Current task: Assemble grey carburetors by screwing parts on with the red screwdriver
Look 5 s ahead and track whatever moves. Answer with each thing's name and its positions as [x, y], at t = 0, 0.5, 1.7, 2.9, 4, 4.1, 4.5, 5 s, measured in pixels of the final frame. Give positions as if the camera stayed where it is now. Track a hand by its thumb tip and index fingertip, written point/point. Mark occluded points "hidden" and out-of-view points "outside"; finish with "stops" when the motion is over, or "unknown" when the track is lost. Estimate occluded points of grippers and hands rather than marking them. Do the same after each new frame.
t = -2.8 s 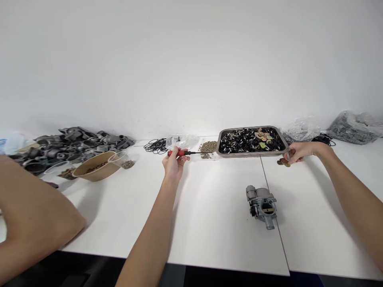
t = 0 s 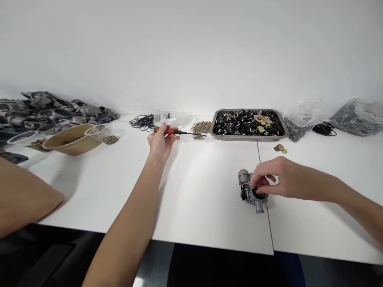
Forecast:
red-handled screwdriver: [175, 132] [173, 132] [214, 140] [221, 143] [246, 121] [246, 122] [255, 136] [259, 142]
left hand: [165, 120]/[169, 128] [165, 119]/[168, 127] [207, 125]/[211, 133] [216, 127]/[218, 137] [288, 99]/[268, 129] unknown
right hand: [260, 190]/[258, 194] [256, 190]/[254, 183] [255, 162]/[254, 157] [254, 162]/[254, 164] [248, 209]/[235, 190] [247, 204]/[236, 193] [248, 204]/[239, 194] [248, 205]/[239, 195]

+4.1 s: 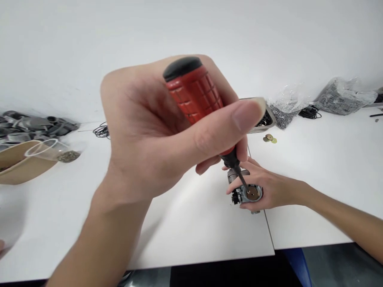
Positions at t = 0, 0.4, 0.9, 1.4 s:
red-handled screwdriver: hidden [234, 134] [242, 142] [248, 144]

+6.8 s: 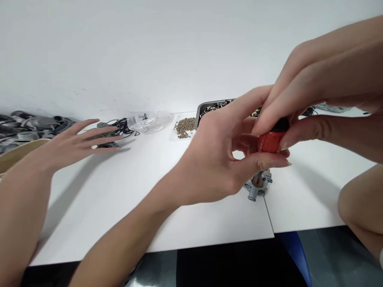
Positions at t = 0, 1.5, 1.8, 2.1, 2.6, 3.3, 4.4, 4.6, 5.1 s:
red-handled screwdriver: [271, 142] [277, 148] [272, 140] [277, 154] [279, 153] [205, 153] [205, 151] [204, 151] [211, 146]
grey carburetor: [259, 183] [259, 183] [259, 183] [259, 183] [267, 185] [283, 199] outside outside outside
left hand: [284, 173]/[311, 128] [278, 168]/[297, 156] [305, 158]/[284, 138] [307, 170]/[275, 157] [293, 170]/[301, 158] [196, 145]/[197, 146] [196, 145]/[197, 147] [197, 145]/[197, 149] [205, 150]/[202, 150]

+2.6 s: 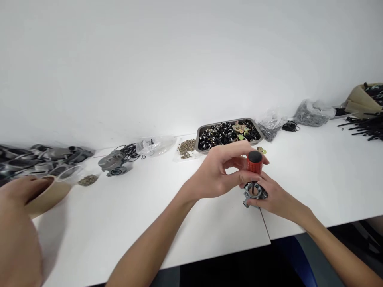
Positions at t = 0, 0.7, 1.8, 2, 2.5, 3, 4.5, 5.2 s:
red-handled screwdriver: [254, 167] [205, 171] [205, 170] [203, 170] [209, 164] [202, 162] stops
grey carburetor: [254, 192] [265, 198] [347, 146] [355, 141] stops
grey carburetor: [113, 163] [113, 163] [113, 163] [113, 163] [113, 163] hidden [138, 155] [218, 163]
left hand: [260, 178]/[264, 170] [197, 164]/[198, 165] [197, 164]/[198, 166] [198, 164]/[198, 167] [205, 168]/[202, 167] [124, 165]/[125, 149] [136, 157]/[132, 150] [219, 169]/[216, 149]
right hand: [247, 200]/[244, 182] [273, 195]/[265, 194] [350, 130]/[338, 124] [284, 127]/[277, 121] [236, 159]/[232, 158] [229, 163]/[226, 163] [229, 166]/[226, 170] [226, 161]/[228, 160]

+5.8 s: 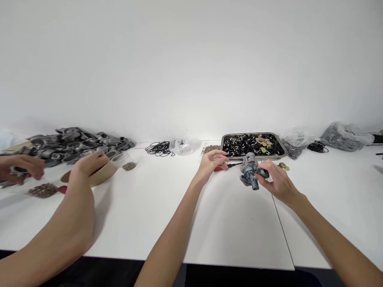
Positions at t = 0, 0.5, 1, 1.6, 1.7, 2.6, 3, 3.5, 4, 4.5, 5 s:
grey carburetor: [250, 171] [241, 181] [244, 181] [243, 174] [243, 174] [251, 166] [253, 162] [269, 149] [270, 151] [269, 151] [270, 158]
left hand: [228, 157]/[227, 155] [240, 167]/[242, 168] [249, 172]/[244, 171] [244, 165]/[236, 166] [247, 166]/[238, 167] [245, 166]/[244, 153] [247, 164]/[245, 156] [247, 165]/[246, 160] [245, 162]/[244, 160] stops
right hand: [258, 174]/[257, 171] [251, 182]/[247, 178] [251, 181]/[247, 175] [247, 178]/[249, 165] [246, 179]/[248, 166] [248, 177]/[246, 171] [250, 172]/[258, 154] [264, 158]/[272, 150] [263, 161]/[270, 151] [263, 162]/[267, 158] [269, 165]/[264, 164]

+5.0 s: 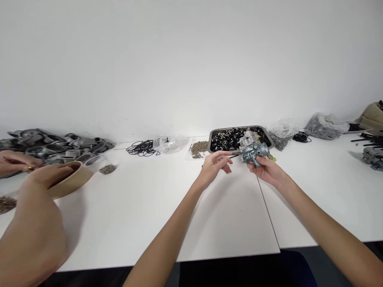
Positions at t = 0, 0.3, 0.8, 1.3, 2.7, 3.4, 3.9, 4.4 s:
grey carburetor: [254, 149] [246, 156] [238, 159] [234, 159] [234, 164] [234, 162] [233, 161] [230, 162]
left hand: [231, 156]/[232, 155] [230, 157]/[231, 158] [229, 160]/[230, 162] [229, 171]/[235, 158] [237, 170]/[230, 158] [240, 165]/[232, 155] [237, 161]/[231, 155] [231, 155]/[227, 158]
right hand: [255, 157]/[251, 156] [247, 170]/[242, 163] [239, 171]/[237, 165] [235, 169]/[237, 153] [236, 175]/[235, 158] [234, 173]/[235, 164] [234, 171]/[235, 163] [242, 158]/[244, 170]

